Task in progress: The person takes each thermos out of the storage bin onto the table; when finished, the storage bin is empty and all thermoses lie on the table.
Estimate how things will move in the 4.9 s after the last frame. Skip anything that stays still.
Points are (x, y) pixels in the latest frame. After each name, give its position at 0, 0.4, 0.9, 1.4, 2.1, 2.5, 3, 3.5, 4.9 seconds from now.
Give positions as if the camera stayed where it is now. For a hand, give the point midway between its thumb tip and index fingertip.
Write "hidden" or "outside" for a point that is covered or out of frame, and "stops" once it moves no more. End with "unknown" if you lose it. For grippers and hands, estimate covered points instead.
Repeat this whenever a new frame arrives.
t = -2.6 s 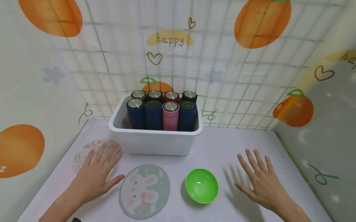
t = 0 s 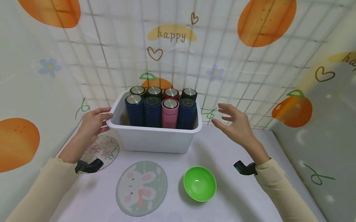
navy blue thermos with dark lid: (187, 115) (187, 115) (187, 115) (187, 115) (187, 115) (187, 116) (190, 112) (197, 103) (259, 104)
right hand: (214, 113) (204, 109) (192, 106) (185, 106) (185, 108) (185, 109) (189, 101) (200, 88) (269, 88)

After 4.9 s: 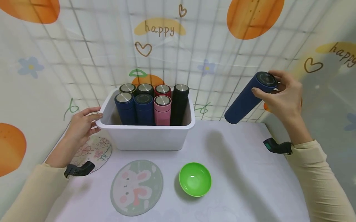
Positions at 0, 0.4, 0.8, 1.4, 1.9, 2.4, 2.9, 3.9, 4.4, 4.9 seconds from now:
navy blue thermos with dark lid: (250, 98) (256, 105) (261, 110) (264, 113) stops
right hand: (260, 82) (266, 88) (269, 92) (273, 96) (275, 99) (275, 99) (275, 99) (268, 82) (236, 84) (215, 88)

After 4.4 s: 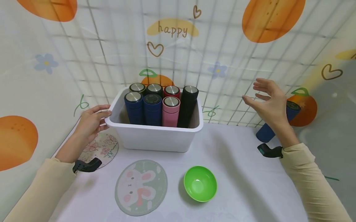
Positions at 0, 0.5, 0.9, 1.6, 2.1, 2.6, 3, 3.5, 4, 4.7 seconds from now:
right hand: (248, 88) (226, 91) (215, 91) (202, 91) (195, 91) (189, 90) (187, 91) stops

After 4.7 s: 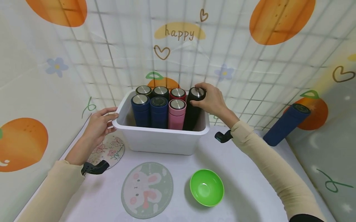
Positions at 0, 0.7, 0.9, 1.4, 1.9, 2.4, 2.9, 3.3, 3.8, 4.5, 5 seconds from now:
black thermos with silver lid: (193, 109) (197, 104) (198, 101) (202, 96) (205, 94) (211, 87) (219, 86) (231, 90) (251, 93) (262, 105) (270, 113)
right hand: (192, 94) (195, 88) (196, 86) (202, 82) (206, 79) (214, 73) (224, 73) (237, 78) (260, 82) (273, 93) (281, 102)

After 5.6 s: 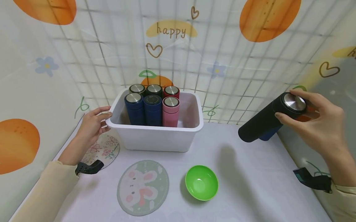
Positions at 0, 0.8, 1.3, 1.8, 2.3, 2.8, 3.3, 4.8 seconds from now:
black thermos with silver lid: (271, 118) (284, 129) (289, 133) (292, 135) (294, 138) (291, 139) (292, 139) (294, 140)
right hand: (283, 105) (298, 112) (304, 115) (307, 118) (306, 122) (303, 122) (301, 121) (311, 102)

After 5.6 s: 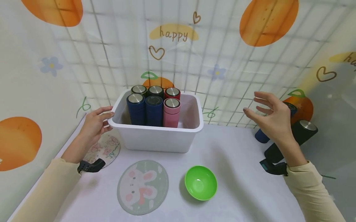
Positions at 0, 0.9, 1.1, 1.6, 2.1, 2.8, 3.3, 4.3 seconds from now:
pink thermos: (171, 114) (171, 114) (171, 114) (171, 114) (171, 114) (172, 114) (172, 115) (180, 109)
right hand: (248, 102) (203, 105) (196, 105) (181, 105) (174, 105) (172, 109) (169, 109) (181, 99)

